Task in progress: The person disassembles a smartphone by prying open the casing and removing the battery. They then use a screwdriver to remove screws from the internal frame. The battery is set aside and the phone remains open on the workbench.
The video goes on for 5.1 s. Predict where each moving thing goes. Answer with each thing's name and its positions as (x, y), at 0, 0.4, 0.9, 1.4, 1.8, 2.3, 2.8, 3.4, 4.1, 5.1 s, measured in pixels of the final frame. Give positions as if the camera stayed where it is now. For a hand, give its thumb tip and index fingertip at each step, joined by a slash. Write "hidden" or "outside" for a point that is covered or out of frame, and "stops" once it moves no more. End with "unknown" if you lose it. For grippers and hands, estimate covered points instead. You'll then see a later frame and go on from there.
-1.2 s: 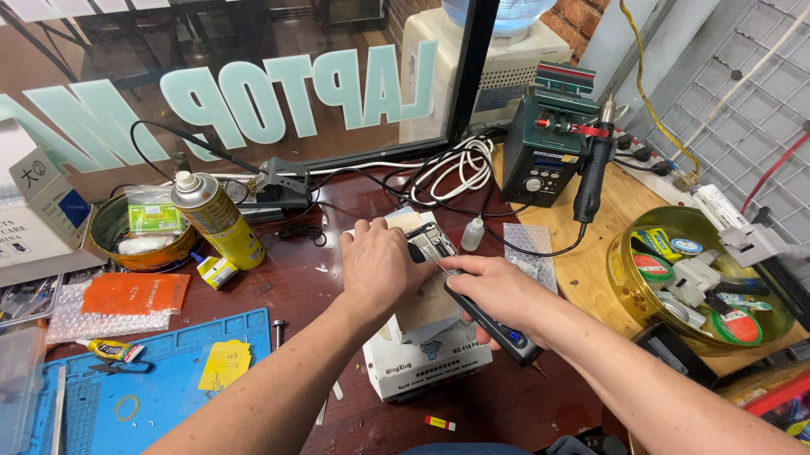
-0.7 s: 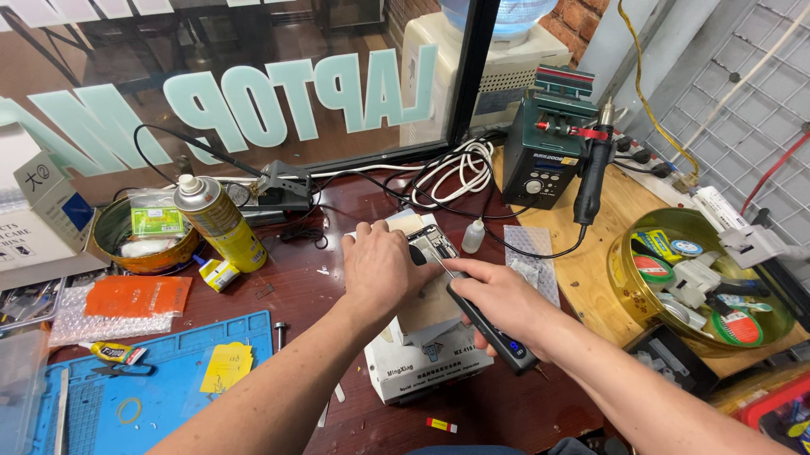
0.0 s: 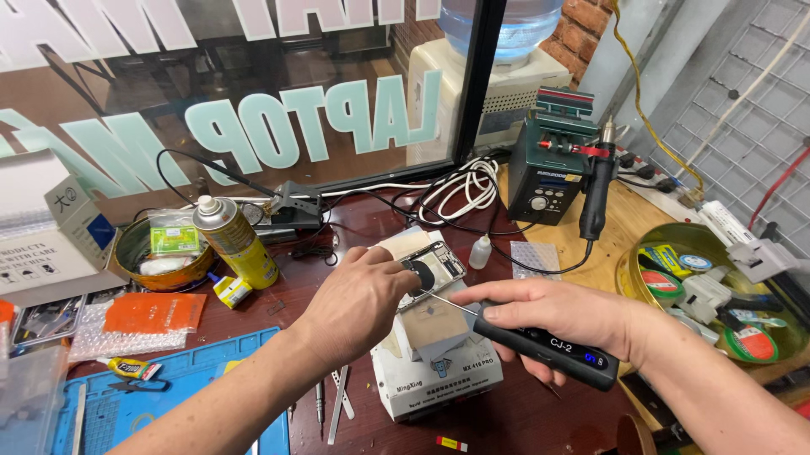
black electric rotary tool with thin metal tip: (542, 346) (495, 348) (446, 365) (421, 368) (444, 362) (538, 356) (532, 365) (527, 369) (523, 370) (510, 378)
left hand: (392, 298)/(405, 296) (361, 279)/(369, 275) (116, 360)/(121, 368) (146, 451)/(153, 443) (157, 424)/(157, 429) (358, 288)/(342, 265) (432, 298)/(397, 266) (430, 300)/(404, 257) (431, 300)/(405, 256) (434, 299)/(394, 265)
right hand: (489, 315)/(457, 294) (446, 318)/(419, 299) (388, 344)/(359, 327) (360, 350)/(341, 336) (387, 333)/(371, 318) (489, 312)/(479, 297) (482, 320)/(472, 300) (477, 326)/(467, 307) (475, 327)/(467, 308) (465, 331)/(460, 310)

